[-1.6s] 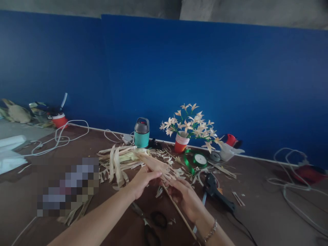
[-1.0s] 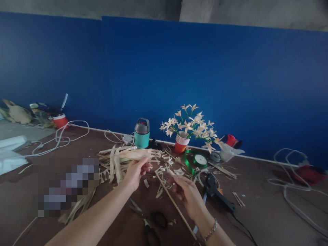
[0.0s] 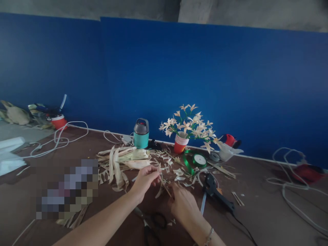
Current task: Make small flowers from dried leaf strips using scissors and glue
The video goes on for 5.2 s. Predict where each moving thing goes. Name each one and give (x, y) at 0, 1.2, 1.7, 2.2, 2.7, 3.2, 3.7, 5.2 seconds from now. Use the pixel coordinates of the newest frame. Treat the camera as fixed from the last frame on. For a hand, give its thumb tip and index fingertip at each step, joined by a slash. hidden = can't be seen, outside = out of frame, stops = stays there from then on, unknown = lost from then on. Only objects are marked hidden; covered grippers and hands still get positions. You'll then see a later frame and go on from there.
broad dried corn husk piece: (138, 164) (138, 164) (138, 164) (138, 164) (138, 164) (138, 164) (141, 157) (150, 165)
long wooden stick: (168, 193) hidden hidden (183, 167) (173, 177) (174, 179) (189, 201) (189, 201)
black-handled scissors: (149, 223) (149, 223) (149, 223) (149, 223) (149, 223) (149, 223) hidden (165, 187)
left hand: (161, 173)/(160, 175) (162, 177)/(160, 183) (161, 176)/(159, 183) (157, 172)/(158, 179) (162, 173)/(163, 179) (153, 175)/(158, 175) (142, 163)/(147, 163) (158, 169)/(156, 170)
right hand: (175, 199)/(168, 189) (167, 184)/(161, 172) (175, 193)/(162, 171) (184, 177)/(179, 163) (169, 180)/(165, 178) (178, 182)/(172, 173) (152, 227)/(148, 208) (159, 189)/(158, 186)

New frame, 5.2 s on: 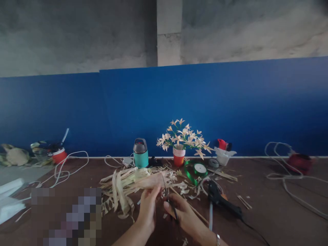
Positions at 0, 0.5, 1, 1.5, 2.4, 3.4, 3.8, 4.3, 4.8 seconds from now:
broad dried corn husk piece: (152, 180) (152, 180) (154, 181) (149, 174) (155, 177) stops
left hand: (160, 184)/(159, 186) (160, 184)/(160, 184) (164, 186)/(165, 187) (155, 182)/(152, 181) (162, 187)/(158, 186) stops
right hand: (164, 203)/(163, 203) (161, 205)/(163, 204) (163, 203)/(165, 201) (163, 200)/(166, 202) (163, 206)/(163, 205) (163, 207)/(164, 206) (163, 208)/(165, 206) (165, 207)/(167, 206) (166, 209)/(169, 207)

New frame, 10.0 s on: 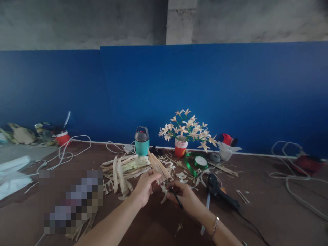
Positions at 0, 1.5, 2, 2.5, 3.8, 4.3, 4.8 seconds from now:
broad dried corn husk piece: (158, 167) (160, 175) (159, 175) (150, 170) (153, 173) (153, 172) (153, 170)
black-handled scissors: (173, 191) (172, 192) (172, 192) (174, 191) (172, 193) (171, 191) (164, 202)
left hand: (162, 174)/(162, 174) (159, 171)/(158, 172) (157, 169)/(156, 170) (150, 164)/(148, 167) (155, 169)/(154, 171) stops
right hand: (165, 197)/(167, 192) (164, 199)/(164, 191) (164, 200)/(165, 193) (172, 199)/(172, 198) stops

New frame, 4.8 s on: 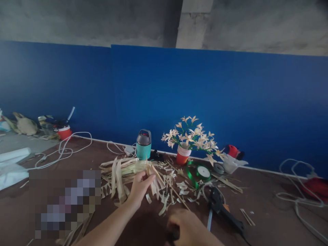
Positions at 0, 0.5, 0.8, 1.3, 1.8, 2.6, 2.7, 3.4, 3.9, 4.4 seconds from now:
broad dried corn husk piece: (154, 179) (150, 177) (145, 176) (142, 181) (138, 186) stops
long wooden stick: (182, 201) (180, 196) (179, 196) (170, 207) (173, 187) (172, 190) (170, 190) (174, 189) (167, 190) hidden
black-handled scissors: (165, 221) (156, 234) stops
thin dried husk strip: hidden hidden hidden hidden (162, 183) (165, 189) (165, 189) (166, 185) (163, 190) (161, 180)
left hand: (156, 176)/(154, 179) (148, 173)/(144, 165) (157, 184)/(156, 186) (154, 187)/(156, 189) (161, 183)/(162, 184) (168, 191)/(169, 194) (167, 191)/(168, 196) (165, 187)/(165, 195) (165, 189)/(165, 196) (160, 182)/(162, 185)

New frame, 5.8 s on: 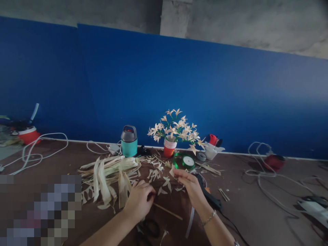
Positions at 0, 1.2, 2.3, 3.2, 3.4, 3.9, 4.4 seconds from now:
small dried husk flower: (173, 172) (166, 181) (163, 190) (163, 186) stops
left hand: (152, 195)/(156, 197) (142, 169)/(141, 176) (141, 193)/(141, 196) (159, 199)/(160, 190) (151, 201)/(152, 194) (163, 192)/(162, 198) (166, 193)/(167, 200)
right hand: (179, 179)/(172, 173) (171, 184)/(165, 184) (167, 189)/(162, 193) (164, 183)/(165, 192) (168, 179)/(170, 189) (165, 182)/(166, 189) (162, 186)/(168, 196)

